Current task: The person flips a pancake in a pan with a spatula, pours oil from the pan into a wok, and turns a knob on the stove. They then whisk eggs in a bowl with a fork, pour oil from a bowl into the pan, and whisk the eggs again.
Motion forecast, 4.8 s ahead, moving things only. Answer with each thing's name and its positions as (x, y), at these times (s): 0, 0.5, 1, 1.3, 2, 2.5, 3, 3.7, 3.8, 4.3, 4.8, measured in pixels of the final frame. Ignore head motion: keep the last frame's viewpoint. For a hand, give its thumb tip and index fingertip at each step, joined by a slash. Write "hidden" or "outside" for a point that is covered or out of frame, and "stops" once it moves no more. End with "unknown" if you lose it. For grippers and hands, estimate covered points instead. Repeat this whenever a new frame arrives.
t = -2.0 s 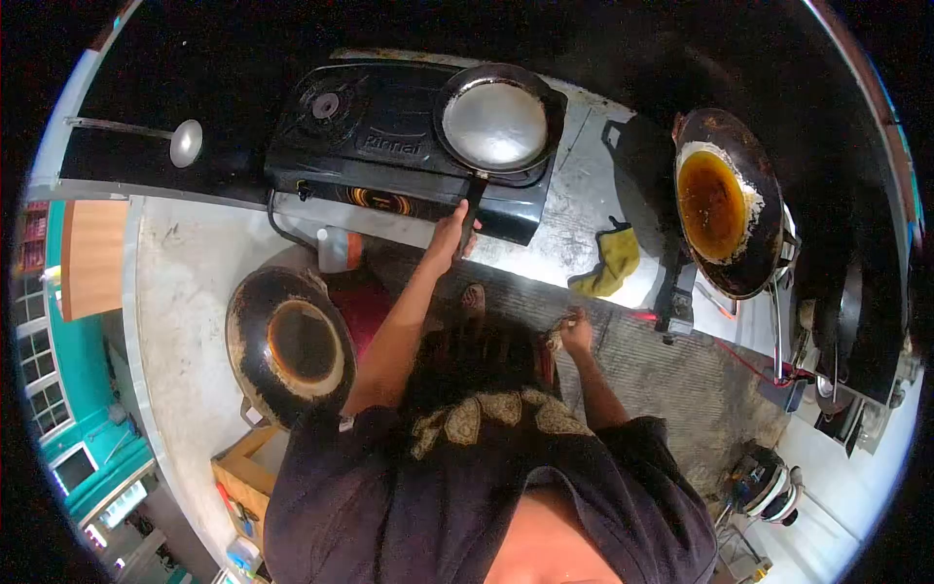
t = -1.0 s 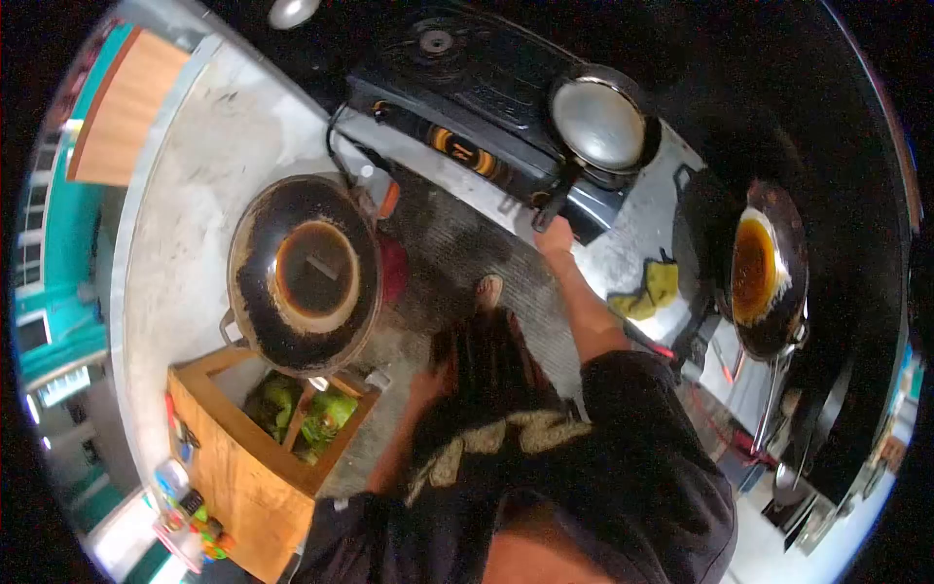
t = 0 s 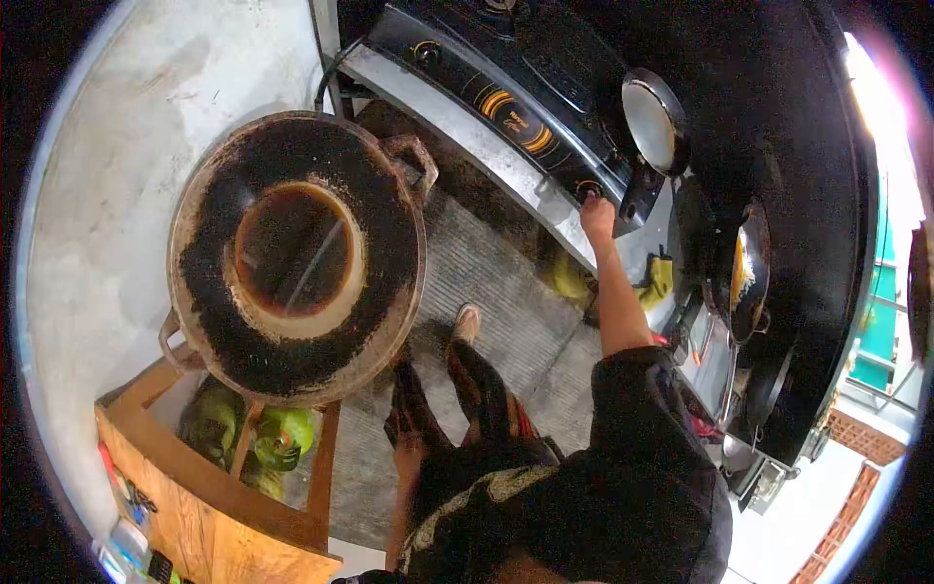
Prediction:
left hand: (419, 436)/(416, 432) (417, 431)/(411, 431) (415, 445)/(409, 440) (415, 448)/(411, 444) (415, 448)/(411, 444) (410, 444)/(408, 441) (407, 444)/(402, 441) (409, 448)/(402, 448) (408, 448)/(402, 448) (406, 449)/(401, 448) (439, 454)/(425, 445)
right hand: (589, 193)/(588, 208) (585, 203)/(586, 205) (586, 187)/(603, 202) (597, 187)/(590, 204) (595, 190)/(604, 202) (586, 191)/(600, 203) (555, 234)/(561, 237) (596, 192)/(607, 208) (587, 196)/(602, 203) (574, 220)/(588, 228) (529, 398)/(529, 389)

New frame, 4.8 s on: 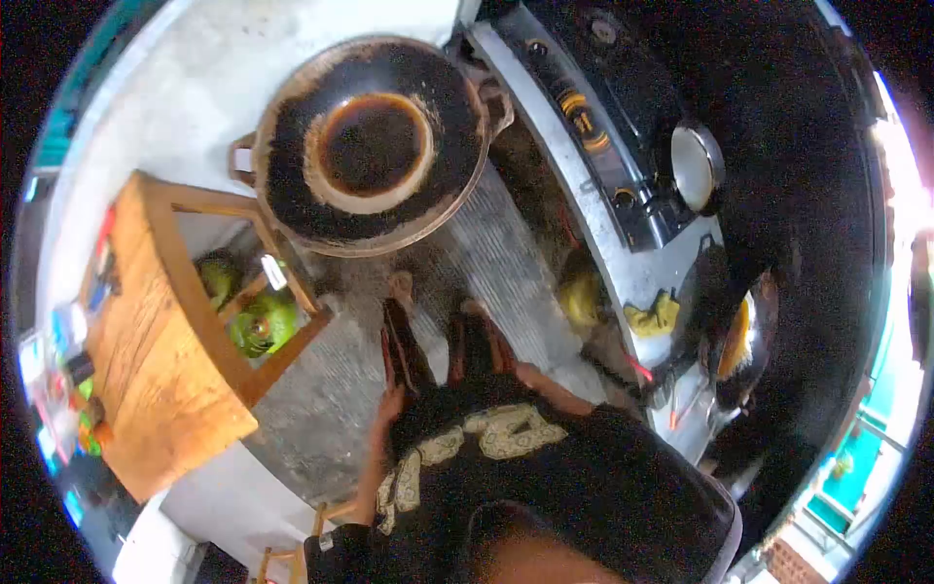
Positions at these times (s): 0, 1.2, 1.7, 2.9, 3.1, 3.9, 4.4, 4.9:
left hand: (403, 385)/(393, 375) (546, 467)/(539, 462) (554, 482)/(553, 476) outside outside outside outside outside
right hand: (506, 372)/(510, 366) (546, 383)/(552, 373) (469, 453)/(470, 443) outside outside outside outside outside

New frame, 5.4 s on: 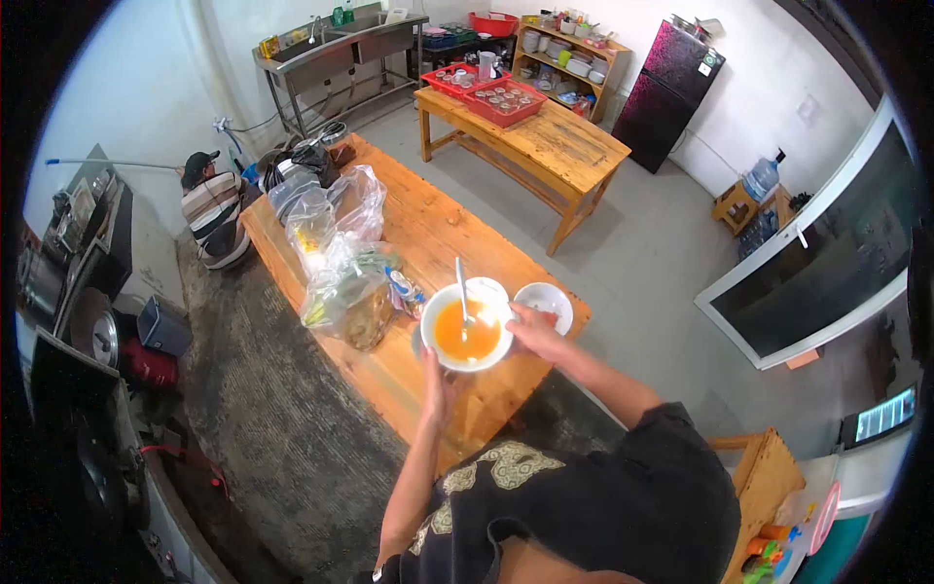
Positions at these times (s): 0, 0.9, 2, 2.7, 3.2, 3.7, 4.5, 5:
white bowl of beaten eggs: (467, 327) (420, 443) (388, 437) (388, 437) (391, 444) (398, 483) (348, 583) outside
metal fork: (463, 295) (429, 410) (388, 442) (406, 449) (425, 460) (419, 475) (366, 569) outside
left hand: (427, 349)/(444, 341) (373, 444)/(393, 425) (346, 451)/(356, 434) (345, 450)/(357, 431) (350, 460)/(366, 443) (365, 514)/(372, 488) outside outside
right hand: (506, 323)/(501, 307) (442, 378)/(436, 363) (426, 450)/(432, 448) (444, 446)/(445, 445) (445, 448)/(447, 449) (435, 464)/(440, 463) (357, 565)/(363, 559) outside

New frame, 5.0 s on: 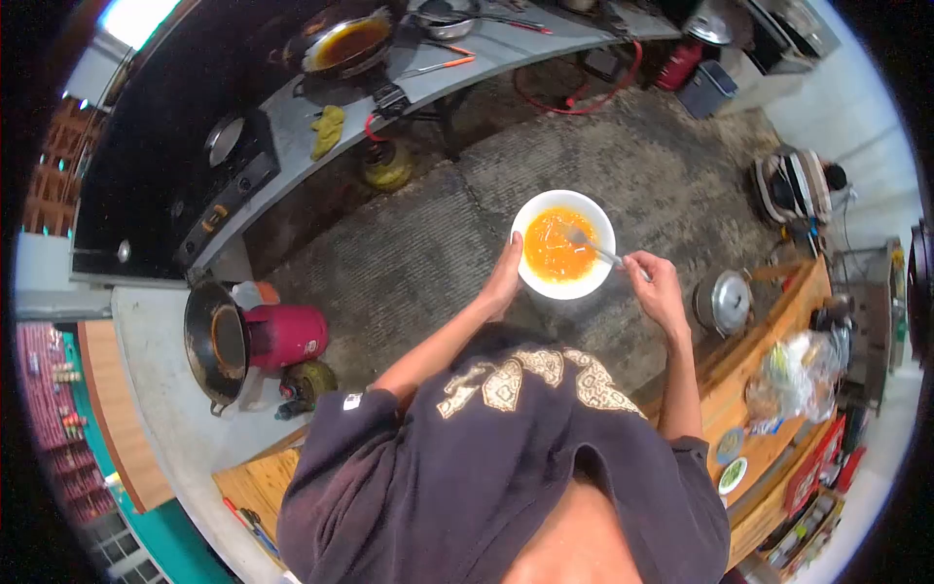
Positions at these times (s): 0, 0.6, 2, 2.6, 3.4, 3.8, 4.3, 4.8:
white bowl of beaten eggs: (562, 244) (409, 134) (267, 146) (288, 141) (313, 140) stops
metal fork: (598, 250) (436, 123) (279, 139) (298, 137) (325, 134) stops
yellow-green cloth: (327, 130) (327, 130) (322, 122) (335, 110) stops
left hand: (515, 232)/(532, 227) (371, 154)/(391, 147) (248, 167)/(264, 164) (271, 157)/(284, 156) (295, 153)/(305, 160) (289, 150)/(297, 156) (286, 232)/(288, 239) (127, 209)/(133, 212)
right hand: (629, 260)/(625, 265) (449, 98)/(456, 106) (315, 123)/(322, 108) (336, 110)/(335, 95) (397, 170)/(402, 167) (403, 205)/(410, 204) (373, 171)/(380, 172) (349, 145)/(359, 142)

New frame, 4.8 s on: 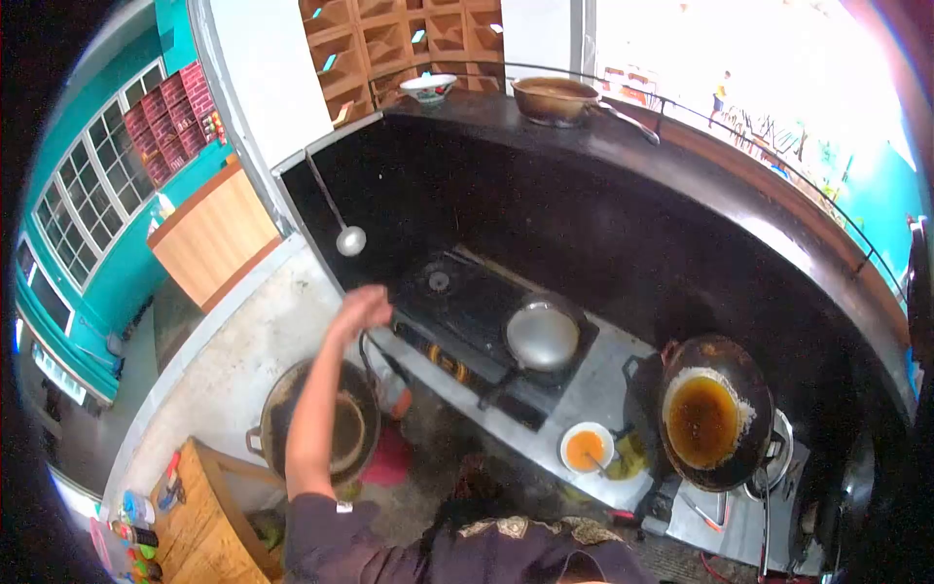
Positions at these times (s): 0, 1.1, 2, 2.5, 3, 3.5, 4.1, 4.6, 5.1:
white bowl of yellow oil: (429, 88) (429, 84) (424, 92) (510, 221) (595, 361) (607, 395) stops
left hand: (381, 289)/(384, 294) (414, 87)/(420, 84) (390, 89)/(395, 93) (472, 217)/(475, 218) (571, 360)/(572, 348) (591, 398)/(593, 390) (592, 400)/(590, 395) (605, 392)/(591, 389) (458, 519)/(441, 515)
right hand: (593, 512)/(600, 511) (547, 405)/(551, 412) (557, 531)/(561, 534) (584, 574)/(582, 574) outside outside outside outside (583, 551)/(583, 550)

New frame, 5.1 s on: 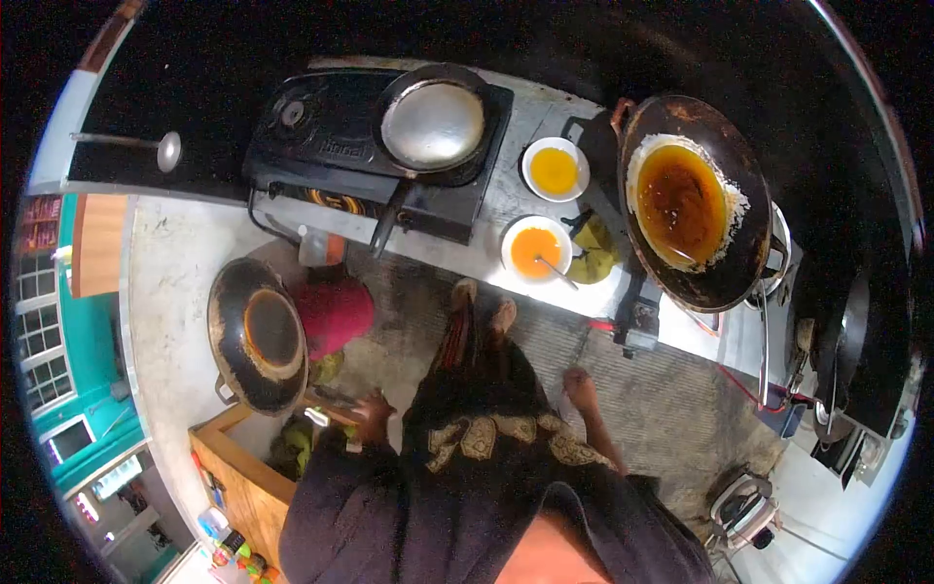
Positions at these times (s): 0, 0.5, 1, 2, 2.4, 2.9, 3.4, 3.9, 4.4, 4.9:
small frying pan with black handle: (433, 121) (433, 122) (441, 90) (706, 157) (733, 164) (746, 164) (746, 212) (740, 203) (738, 209) (732, 205)
left hand: (419, 378)/(404, 374) (392, 194)/(410, 217) (414, 201)/(404, 222) (653, 239)/(626, 225) (678, 229)/(655, 209) (696, 246)/(669, 221) (690, 245)/(676, 225) (677, 244)/(664, 228) (674, 246)/(660, 233) (669, 248)/(653, 232)
right hand: (567, 376)/(567, 373) (564, 384)/(572, 378) (548, 397)/(552, 398) (608, 418)/(605, 421) (604, 405)/(601, 405) (601, 404)/(597, 406) (611, 410)/(607, 413) (610, 408)/(608, 410) (606, 406)/(605, 406) (601, 405)/(601, 406)

